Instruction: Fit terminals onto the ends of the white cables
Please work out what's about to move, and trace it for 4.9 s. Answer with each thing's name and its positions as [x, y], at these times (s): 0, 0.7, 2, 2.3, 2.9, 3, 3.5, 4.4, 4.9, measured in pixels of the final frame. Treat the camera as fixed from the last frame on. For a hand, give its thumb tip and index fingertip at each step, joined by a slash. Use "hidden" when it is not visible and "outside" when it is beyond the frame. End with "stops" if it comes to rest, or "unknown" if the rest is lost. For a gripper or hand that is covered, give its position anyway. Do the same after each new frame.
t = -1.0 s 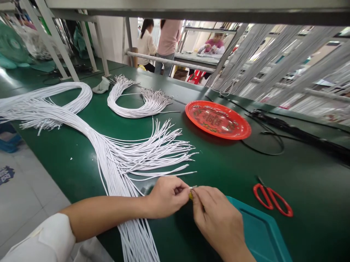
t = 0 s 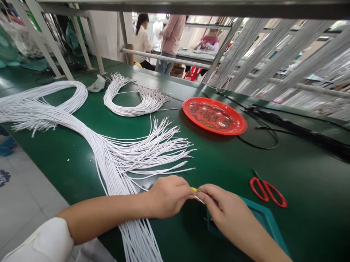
white cable: [196, 197] [191, 185] [186, 186] [186, 185] [183, 186] [182, 187] [183, 187] [188, 188] [184, 185]
left hand: [191, 195]/[197, 196] [196, 187]/[189, 183] [184, 191]/[193, 180] [186, 188]/[190, 179] [183, 194]/[186, 182] [183, 194]/[186, 183] [181, 190]/[184, 184] [187, 189]/[189, 182] [184, 189]/[188, 179]
right hand: [200, 190]/[199, 201] [196, 187]/[191, 188] [204, 198]/[201, 188] [203, 198]/[200, 192] [203, 195]/[201, 196] [202, 197]/[199, 189] [200, 201]/[198, 186] [207, 192]/[200, 198] [206, 199]/[198, 193]

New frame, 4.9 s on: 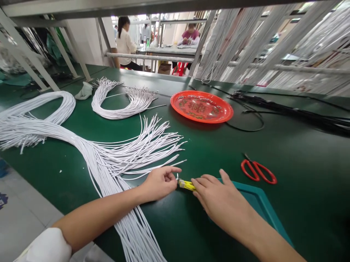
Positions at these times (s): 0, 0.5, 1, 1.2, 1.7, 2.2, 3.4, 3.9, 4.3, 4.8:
white cable: [177, 179] [178, 181] [176, 180] [174, 174] [179, 172] [182, 175] [184, 183] [165, 149] [160, 146] hidden
left hand: [177, 182]/[181, 172] [178, 183]/[183, 176] [176, 183]/[181, 177] [174, 178]/[179, 169] [183, 172]/[182, 164] [183, 178]/[184, 169] [185, 185]/[186, 173] [164, 155]/[168, 149] [158, 157]/[162, 150] [156, 246]/[152, 238]
right hand: [198, 188]/[191, 184] [200, 187]/[198, 190] [197, 193]/[194, 176] [193, 192]/[192, 174] [185, 180]/[180, 175] [193, 182]/[191, 184] [187, 180]/[185, 183] [219, 165]/[218, 154] [290, 181]/[287, 161] [268, 174]/[261, 163]

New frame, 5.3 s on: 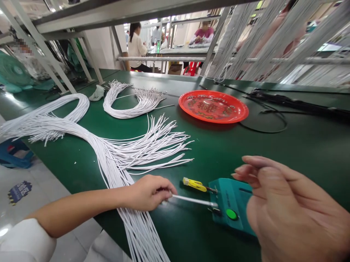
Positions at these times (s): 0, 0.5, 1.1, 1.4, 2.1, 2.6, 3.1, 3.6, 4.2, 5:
white cable: [189, 199] [197, 185] [186, 172] [187, 174] [187, 176] [186, 171] [189, 176] [186, 176] [185, 174] [188, 175]
left hand: [171, 198]/[177, 200] [193, 185]/[200, 187] [187, 170]/[187, 176] [188, 174]/[188, 180] [183, 176]/[185, 181] [183, 173]/[185, 177] [187, 177]/[189, 180] [183, 178]/[188, 180] [182, 176]/[186, 179] [189, 177]/[190, 181]
right hand: [258, 167]/[252, 160] [210, 188]/[205, 186] [191, 170]/[188, 170] [190, 174]/[187, 176] [190, 183]/[188, 178] [198, 177]/[196, 173] [197, 170]/[192, 173] [191, 180]/[191, 175] [203, 181]/[200, 178] [194, 177]/[191, 177]

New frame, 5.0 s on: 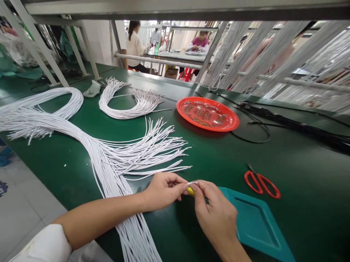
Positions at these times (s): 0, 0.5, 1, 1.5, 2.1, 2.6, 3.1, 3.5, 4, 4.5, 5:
white cable: [189, 183] [187, 178] [188, 189] [190, 184] [183, 184] [181, 185] [180, 188] [179, 185] [180, 175] [177, 151] hidden
left hand: [190, 186]/[190, 189] [186, 179]/[185, 182] [184, 188]/[188, 190] [192, 187]/[189, 185] [182, 191]/[186, 174] [183, 189]/[187, 180] [183, 194]/[186, 184] [179, 189]/[184, 180] [185, 179]/[187, 171] [180, 152]/[178, 152] [176, 187]/[178, 182]
right hand: [195, 186]/[191, 185] [194, 188]/[192, 186] [190, 189]/[191, 201] [197, 186]/[191, 189] [202, 194]/[200, 187] [200, 196]/[198, 192] [201, 196]/[199, 192] [196, 199]/[195, 185] [198, 189]/[199, 182] [209, 187]/[206, 184] [215, 185]/[209, 183]

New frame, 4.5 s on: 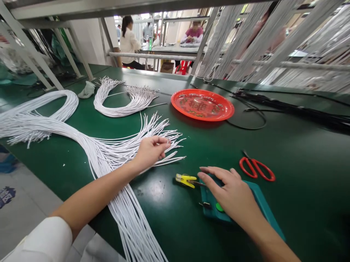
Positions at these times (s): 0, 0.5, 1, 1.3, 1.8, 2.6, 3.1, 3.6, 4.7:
white cable: hidden hidden [180, 160] [180, 160] [178, 152] [178, 154] stops
left hand: [171, 144]/[169, 144] [169, 177]/[172, 173] [157, 229]/[156, 226] [177, 170]/[179, 165] [177, 154]/[176, 156] [179, 157]/[180, 157] [175, 154]/[171, 162] [175, 154]/[172, 161] [176, 156]/[174, 160]
right hand: [200, 174]/[199, 173] [205, 172]/[201, 171] [205, 172]/[200, 172] [204, 172]/[201, 172] [202, 173]/[198, 171] [184, 155]/[184, 157] [184, 160]/[187, 164] [183, 157]/[184, 154] [185, 154]/[185, 157]

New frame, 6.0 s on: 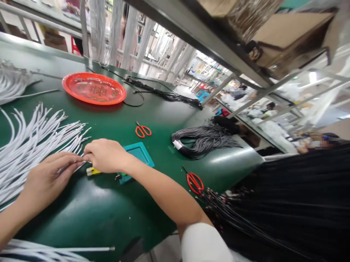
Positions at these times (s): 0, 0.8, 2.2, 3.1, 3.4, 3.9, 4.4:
white cable: [82, 156] [66, 154] [79, 150] [76, 154] [77, 156] [86, 165] [88, 171]
left hand: [82, 164]/[84, 161] [69, 155]/[72, 159] [80, 152]/[77, 153] [74, 154]/[78, 157] [78, 158]/[80, 146] [83, 166]/[89, 155] [86, 176]/[93, 165]
right hand: [85, 157]/[87, 161] [80, 149]/[80, 147] [82, 150]/[85, 153] [88, 150]/[89, 154] [103, 169]/[99, 162] [105, 169]/[105, 168] [105, 168]/[107, 169]

